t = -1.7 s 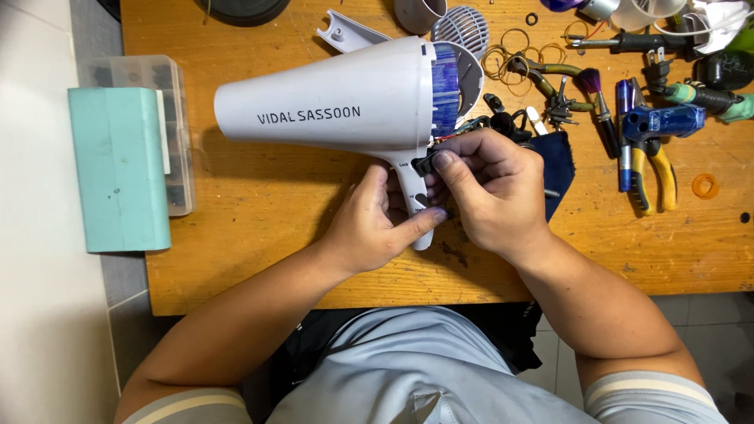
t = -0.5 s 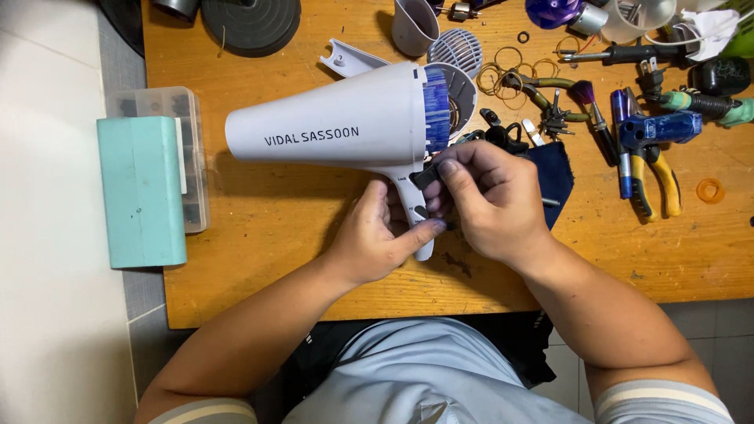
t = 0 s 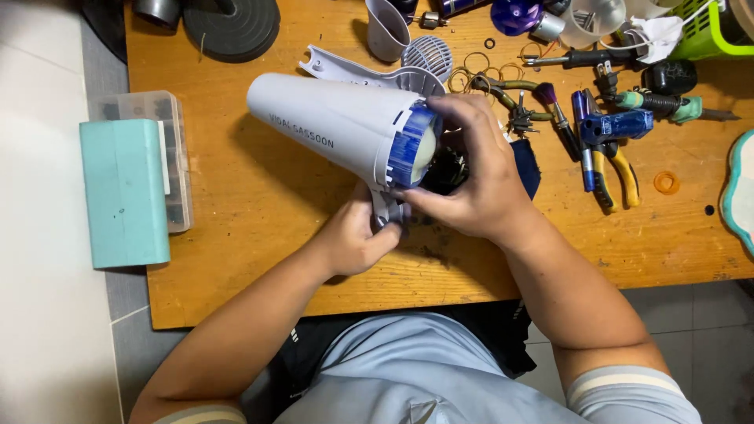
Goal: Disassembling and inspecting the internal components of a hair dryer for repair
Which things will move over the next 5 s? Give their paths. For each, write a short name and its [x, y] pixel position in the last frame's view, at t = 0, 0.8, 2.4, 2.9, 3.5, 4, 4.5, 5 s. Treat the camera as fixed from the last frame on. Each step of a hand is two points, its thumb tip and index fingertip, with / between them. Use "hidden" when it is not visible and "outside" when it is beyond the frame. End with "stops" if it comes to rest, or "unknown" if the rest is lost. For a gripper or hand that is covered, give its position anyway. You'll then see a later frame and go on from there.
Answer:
lavender hair dryer barrel housing: [332, 124] [324, 143] [283, 124] [255, 115] [224, 126] [225, 131] [232, 134] [248, 124]
heating coil assembly with blue fan shroud: [412, 144] [388, 163] [477, 65] [466, 79] [361, 148] [360, 142] [366, 151] [364, 167]
beige insulating sleeve: hidden hidden [317, 132] [284, 126] [254, 116] [256, 122] [255, 125] [278, 137]
left hand: [396, 227]/[408, 223] [320, 159]/[362, 132] [242, 130]/[318, 113] [205, 130]/[288, 105] [159, 121]/[257, 101] [159, 124]/[251, 101] [165, 131]/[261, 101] [191, 138]/[281, 104]
right hand: [403, 184]/[434, 103] [388, 206]/[431, 134] [525, 120]/[567, 95] [544, 116]/[557, 47] [420, 200]/[418, 97] [419, 199]/[428, 97] [433, 196]/[441, 101] [413, 207]/[436, 139]

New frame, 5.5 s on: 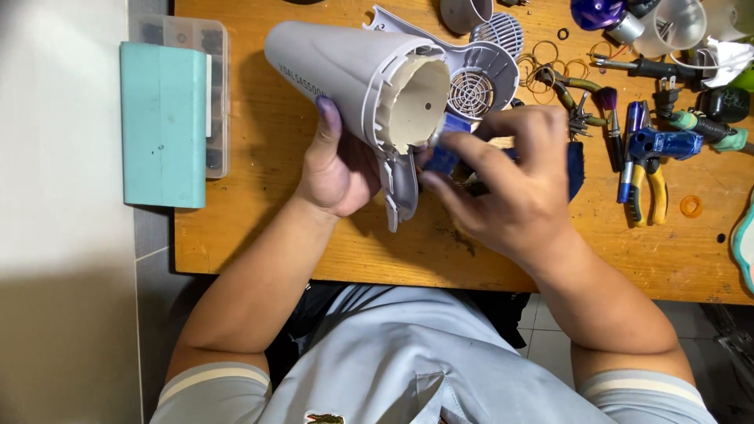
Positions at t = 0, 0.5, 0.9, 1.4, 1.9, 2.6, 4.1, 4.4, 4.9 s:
lavender hair dryer barrel housing: [351, 80] [346, 79] [349, 79] [347, 76] [358, 95] [433, 214] [434, 202] stops
beige insulating sleeve: [415, 101] [421, 99] [428, 103] [578, 130] stops
left hand: [324, 103]/[385, 78] [330, 101]/[386, 74] [334, 103]/[395, 79] [306, 94]/[383, 74] [300, 112]/[399, 97] [433, 247]/[416, 174] [436, 241]/[413, 164] stops
right hand: [427, 162]/[451, 129] [420, 147]/[429, 142] [405, 163]/[427, 135] [617, 203]/[633, 199] [625, 169]/[639, 160] [518, 268]/[551, 220] [465, 331]/[508, 170] [471, 314]/[518, 237] [479, 307]/[486, 220]

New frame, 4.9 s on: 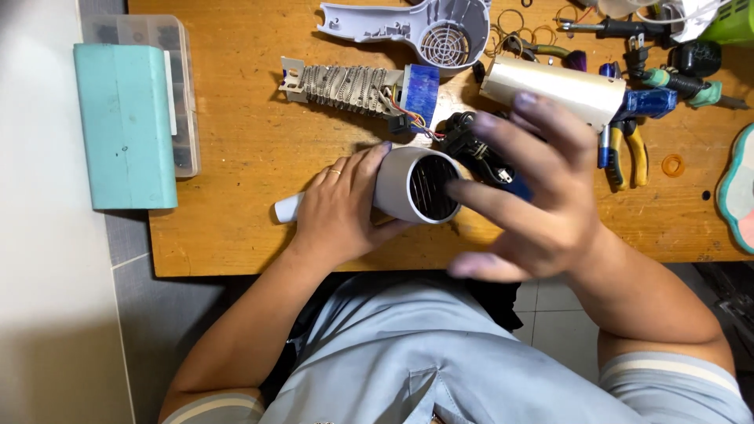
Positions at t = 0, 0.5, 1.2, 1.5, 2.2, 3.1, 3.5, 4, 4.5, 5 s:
lavender hair dryer barrel housing: [409, 185] [409, 183] [368, 180] [244, 101] [269, 90] [211, 71] [245, 69] [237, 81] [225, 82] [244, 73]
heating coil assembly with blue fan shroud: [363, 91] [363, 91] [363, 91] [363, 91] [363, 91] [363, 91] [363, 91] [363, 91] [359, 103] [351, 117]
small round black wire grille: [435, 188] [434, 184] [403, 177] [391, 174] [387, 179] [416, 197] [492, 167] [522, 88] hidden hidden
left hand: [415, 219]/[383, 142] [416, 220]/[384, 143] [396, 229]/[366, 159] [256, 141]/[267, 105] [211, 64]/[265, 63] [227, 69]/[198, 45] [230, 74]/[191, 41] [232, 106]/[193, 39] [224, 128]/[164, 67] [234, 120]/[179, 43]
right hand: [453, 272]/[454, 183] [453, 257]/[510, 202] [477, 217]/[508, 174] [411, 210]/[403, 174] [397, 196]/[380, 149] [408, 207]/[407, 197] [500, 171]/[497, 153] [503, 88]/[493, 29] [424, 134]/[413, 56] [416, 115]/[381, 51]

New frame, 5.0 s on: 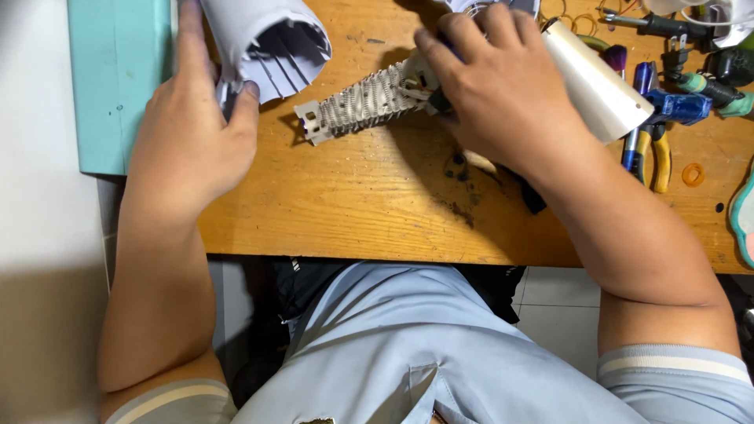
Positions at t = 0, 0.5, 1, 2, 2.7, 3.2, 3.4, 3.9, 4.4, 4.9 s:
heating coil assembly with blue fan shroud: [377, 98] [429, 137] [449, 154] [494, 132] [508, 131] [513, 130] [514, 123] [509, 108] [510, 123] [511, 125]
left hand: [250, 89]/outside [289, 105]/[218, 3] [400, 89]/[428, 92] [467, 169]/[485, 89] [475, 170]/[490, 89] [474, 173]/[495, 83] [490, 165]/[499, 77] [485, 153]/[503, 55] [483, 144]/[505, 87] [478, 165]/[502, 76]
right hand: [444, 103]/[416, 28] [483, 123]/[475, 53] [477, 123]/[519, 76] [525, 139]/[583, 82] [496, 195]/[532, 129] [508, 185]/[538, 139] [508, 183]/[536, 114] [513, 184]/[555, 132] [487, 186]/[539, 124] [495, 189]/[534, 135]

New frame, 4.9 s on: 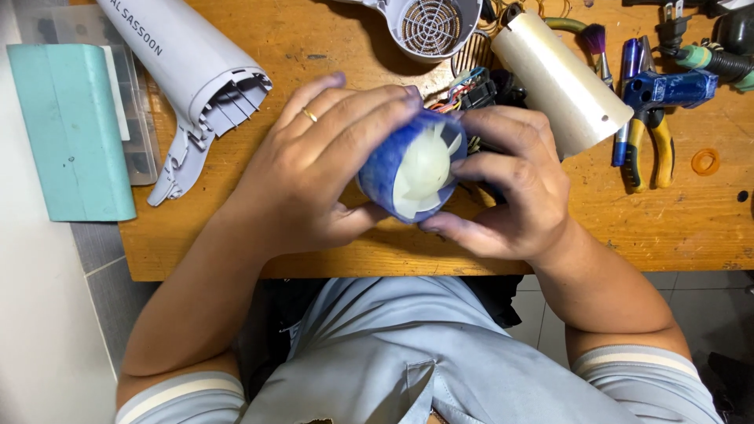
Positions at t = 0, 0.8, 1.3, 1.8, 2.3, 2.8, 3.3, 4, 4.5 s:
heating coil assembly with blue fan shroud: [412, 165] [394, 166] [409, 188] [425, 188] [441, 150] [468, 137] [464, 151] [492, 130] [510, 110]
left hand: [405, 197]/[407, 105] [372, 99]/[420, 108] [375, 125]/[405, 107] [374, 114]/[397, 110] [355, 94]/[374, 91] [340, 70]/[398, 94] [350, 72]/[410, 88] [348, 75]/[400, 87] [358, 94]/[374, 67]
right hand: [425, 221]/[460, 161] [464, 138]/[470, 74] [461, 138]/[456, 75] [449, 159]/[469, 85] [435, 219]/[474, 137] [464, 209]/[504, 106] [446, 216]/[491, 111] [486, 187]/[526, 84] [534, 163]/[566, 72]

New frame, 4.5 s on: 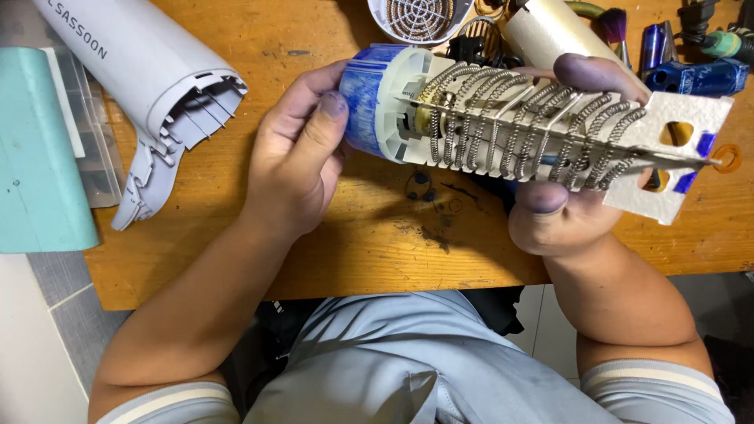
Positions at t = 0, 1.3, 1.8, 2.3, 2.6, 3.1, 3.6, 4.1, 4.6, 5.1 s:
heating coil assembly with blue fan shroud: [518, 124] [499, 122] [491, 123] [417, 143] [351, 110] [364, 132] [370, 148] [371, 151] [383, 151] [389, 143]
left hand: [339, 106]/[357, 71] [420, 203]/[411, 169] [418, 224]/[363, 158] [419, 231]/[325, 147] [409, 191]/[252, 94] [429, 205]/[307, 114] [424, 222]/[306, 115] [431, 226]/[310, 121] [429, 236]/[342, 177] [427, 235]/[345, 168]
right hand: [549, 190]/[586, 79] [634, 56]/[511, 57] [630, 63]/[515, 57] [601, 82]/[465, 79] [442, 359]/[408, 286] outside outside outside [674, 147]/[668, 126] [617, 114]/[609, 94]

